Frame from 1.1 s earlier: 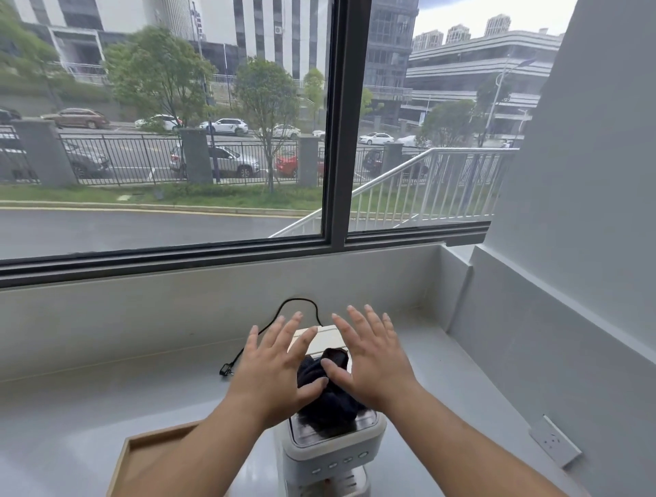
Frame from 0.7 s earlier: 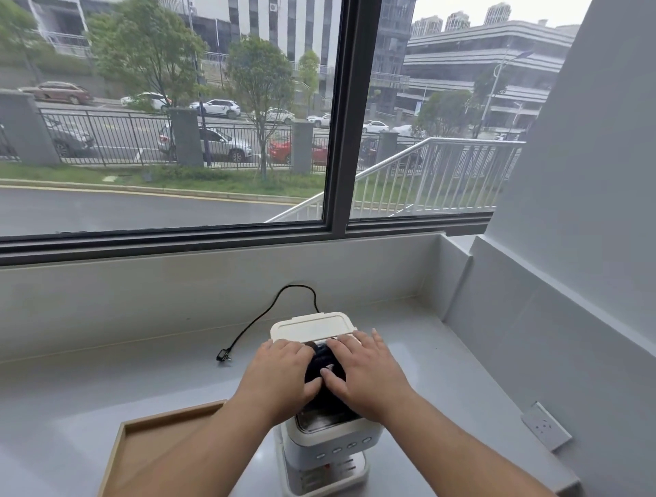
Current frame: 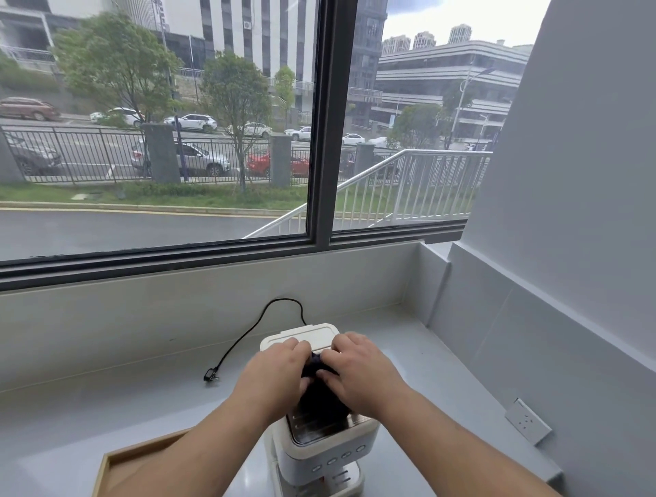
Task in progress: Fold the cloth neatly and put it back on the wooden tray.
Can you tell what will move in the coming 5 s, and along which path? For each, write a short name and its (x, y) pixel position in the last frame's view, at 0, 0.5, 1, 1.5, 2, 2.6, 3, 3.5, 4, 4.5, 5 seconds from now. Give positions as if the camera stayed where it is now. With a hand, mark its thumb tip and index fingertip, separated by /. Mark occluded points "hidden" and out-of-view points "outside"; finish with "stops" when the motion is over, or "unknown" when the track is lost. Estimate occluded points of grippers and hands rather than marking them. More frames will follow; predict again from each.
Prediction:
dark navy cloth: (319, 395) (339, 380) (331, 353) (297, 339) (222, 348) (130, 409) (101, 404) (76, 418) (28, 453) (45, 430) (87, 390)
left hand: (311, 374)/(304, 361) (332, 359)/(308, 342) (303, 310)/(295, 311) (263, 293)/(253, 306) (172, 291)/(137, 337) (87, 376)/(83, 375) (35, 373)/(36, 367) (35, 430)/(40, 372) outside outside (5, 400)/(18, 363)
right hand: (320, 368)/(328, 365) (334, 336)/(344, 343) (323, 318)/(340, 318) (298, 311)/(298, 316) (236, 301)/(217, 333) (164, 313)/(167, 345) (142, 308)/(129, 370) (116, 303)/(120, 352) (85, 368)/(91, 391) (145, 363)/(161, 330) (187, 333)/(179, 320)

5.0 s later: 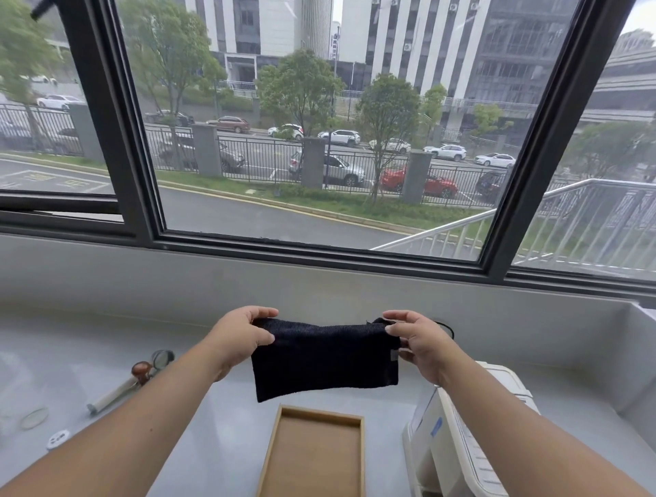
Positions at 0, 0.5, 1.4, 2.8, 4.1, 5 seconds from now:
dark navy cloth: (325, 357) (339, 352) (346, 348) (327, 340) (321, 399) (313, 450)
left hand: (270, 342)/(279, 318) (288, 316)/(290, 316) (301, 322)/(290, 327) (321, 330)/(320, 326) (306, 402)/(306, 383) (298, 444)/(299, 421)
right hand: (387, 333)/(381, 320) (400, 339)/(378, 325) (383, 315)/(388, 318) (338, 320)/(325, 313) (336, 399)/(335, 381) (332, 448)/(325, 423)

